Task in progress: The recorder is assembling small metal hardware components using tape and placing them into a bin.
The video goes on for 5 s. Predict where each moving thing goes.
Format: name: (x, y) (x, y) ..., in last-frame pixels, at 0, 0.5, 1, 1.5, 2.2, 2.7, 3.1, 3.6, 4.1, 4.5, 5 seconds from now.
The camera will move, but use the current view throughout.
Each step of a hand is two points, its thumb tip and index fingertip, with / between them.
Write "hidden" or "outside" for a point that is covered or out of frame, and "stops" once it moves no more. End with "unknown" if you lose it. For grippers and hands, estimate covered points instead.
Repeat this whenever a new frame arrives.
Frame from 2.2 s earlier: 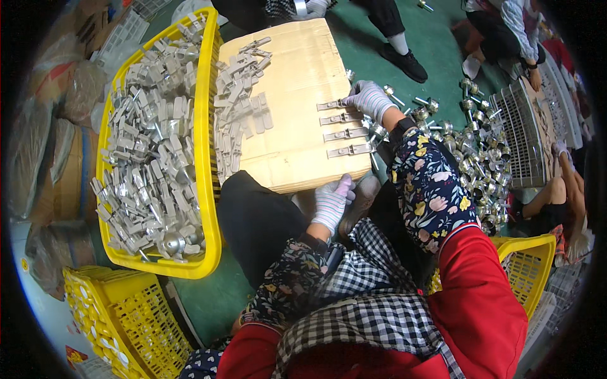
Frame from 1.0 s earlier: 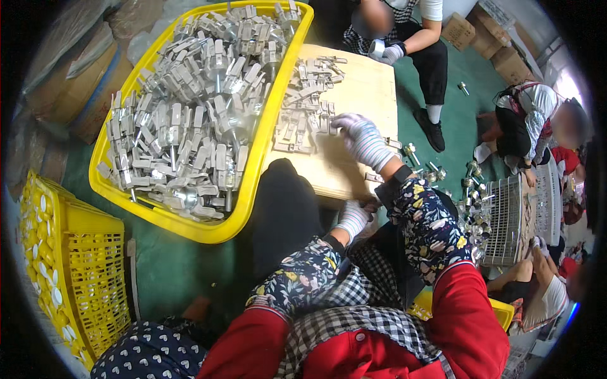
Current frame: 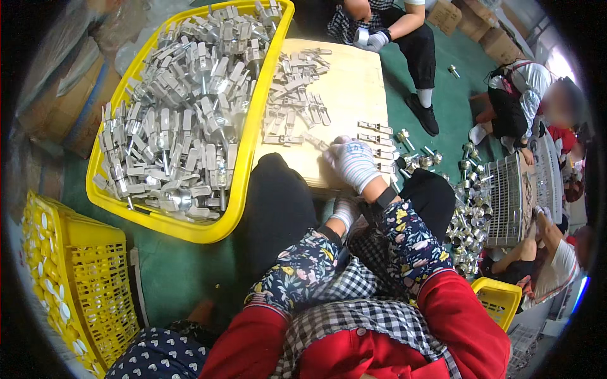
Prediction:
gray plastic clip: (317, 143) (313, 134) (347, 112) (347, 112) (350, 113) (357, 112) stops
gray plastic clip: (282, 139) (282, 139) (282, 139) (282, 139) (282, 139) (255, 132) (275, 127) (358, 87) (353, 97) stops
left hand: (348, 194)/(355, 191) (345, 193)/(346, 189) (351, 193)/(350, 199) (351, 193)/(351, 199) (353, 190)/(354, 201) (335, 204)/(342, 198) (345, 202)/(346, 192) (352, 193)/(351, 202) stops
right hand: (324, 152)/(331, 150) (324, 139)/(326, 130) (361, 111)/(361, 112) (360, 112)/(360, 112) (366, 111)/(372, 108) (251, 149)/(249, 144) (273, 145)/(272, 136) (361, 93)/(361, 92) (359, 100)/(358, 100) stops

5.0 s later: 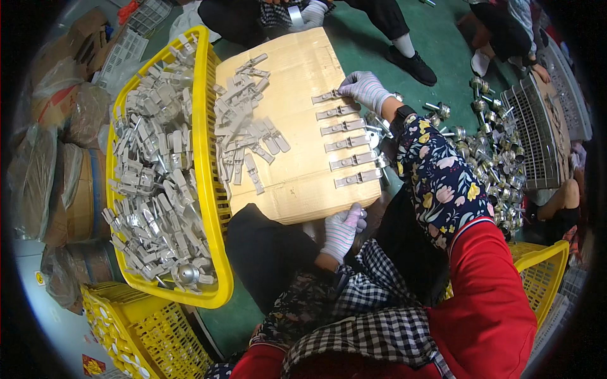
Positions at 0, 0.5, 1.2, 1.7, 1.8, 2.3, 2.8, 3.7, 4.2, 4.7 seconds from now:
metal cylinder with shaft: hidden hidden (461, 180) (456, 172) (450, 173) (446, 198) (455, 194) (336, 178) (333, 178) (330, 182)
left hand: (358, 204)/(364, 213) (358, 204)/(363, 211) (345, 204)/(348, 217) (348, 204)/(350, 214) (348, 206)/(350, 217) (351, 201)/(354, 209) (359, 192)/(364, 204) (370, 193)/(371, 193) (372, 190)/(377, 195) (366, 188)/(370, 197)
right hand: (340, 91)/(343, 89) (344, 88)/(357, 84) (413, 176)/(415, 176) (449, 181)/(460, 176) (439, 182)/(453, 177) (448, 197)/(441, 197) (471, 189)/(460, 170) (359, 176)/(339, 144) (359, 175)/(336, 150) (367, 182)/(336, 153)

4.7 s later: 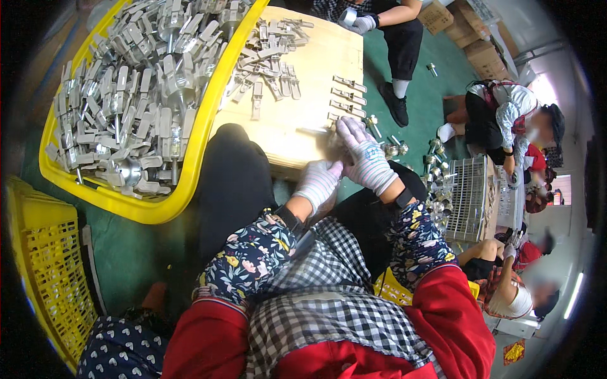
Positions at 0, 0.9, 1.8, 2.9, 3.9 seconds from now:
metal cylinder with shaft: (332, 138) (344, 135) (337, 130) (348, 109) (342, 111)
left hand: (340, 165)/(337, 175) (339, 111)/(325, 93) (340, 148)/(325, 130) (352, 113)/(337, 116) (343, 75)/(330, 101)
right hand: (349, 157)/(342, 121) (337, 150)/(342, 122) (344, 126)/(341, 122) (339, 132)/(348, 107) (346, 129)/(351, 100)

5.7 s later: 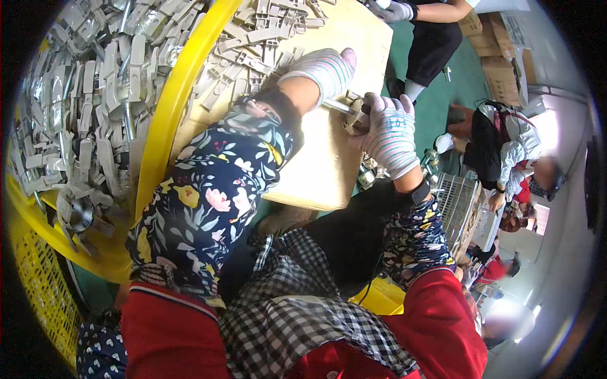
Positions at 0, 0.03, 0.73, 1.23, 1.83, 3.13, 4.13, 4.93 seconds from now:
metal cylinder with shaft: (357, 114) (357, 114) (361, 101) (354, 86) (358, 64) (320, 156) (326, 116) (357, 85)
left hand: (347, 52)/(328, 71) (348, 51)/(329, 69) (362, 88)/(346, 92) (354, 66)/(345, 83) (359, 44)/(346, 57) (318, 148)/(306, 142) (318, 100)/(309, 98) (360, 74)/(348, 70)
right hand: (357, 137)/(370, 95) (358, 137)/(370, 94) (356, 123)/(358, 96) (356, 93)/(377, 68) (361, 80)/(377, 44) (315, 182)/(329, 154) (330, 132)/(349, 111) (363, 104)/(370, 93)

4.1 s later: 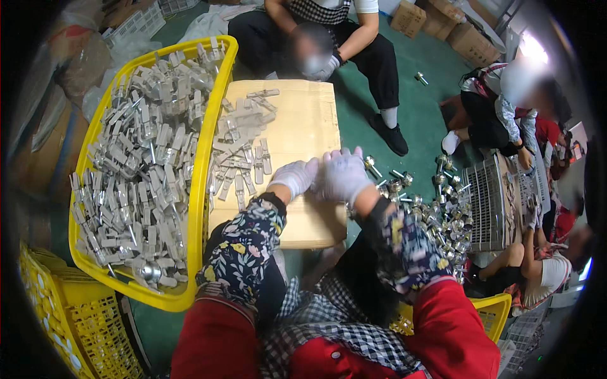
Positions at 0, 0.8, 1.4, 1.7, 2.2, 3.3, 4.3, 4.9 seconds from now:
metal cylinder with shaft: (320, 177) (330, 145) (330, 119) (327, 103) (329, 100) (328, 116) (333, 108) (321, 150)
left hand: (311, 168)/(307, 170) (328, 137)/(322, 137) (324, 113)/(321, 114) (320, 90)/(316, 106) (324, 88)/(325, 106) (328, 101)/(321, 109) (328, 94)/(321, 108) (310, 151)/(310, 143)
right hand: (323, 187)/(332, 166) (337, 157)/(344, 146) (333, 124)/(341, 121) (331, 109)/(333, 91) (332, 107)/(335, 90) (334, 125)/(338, 114) (333, 118)/(335, 112) (357, 109)/(343, 130)

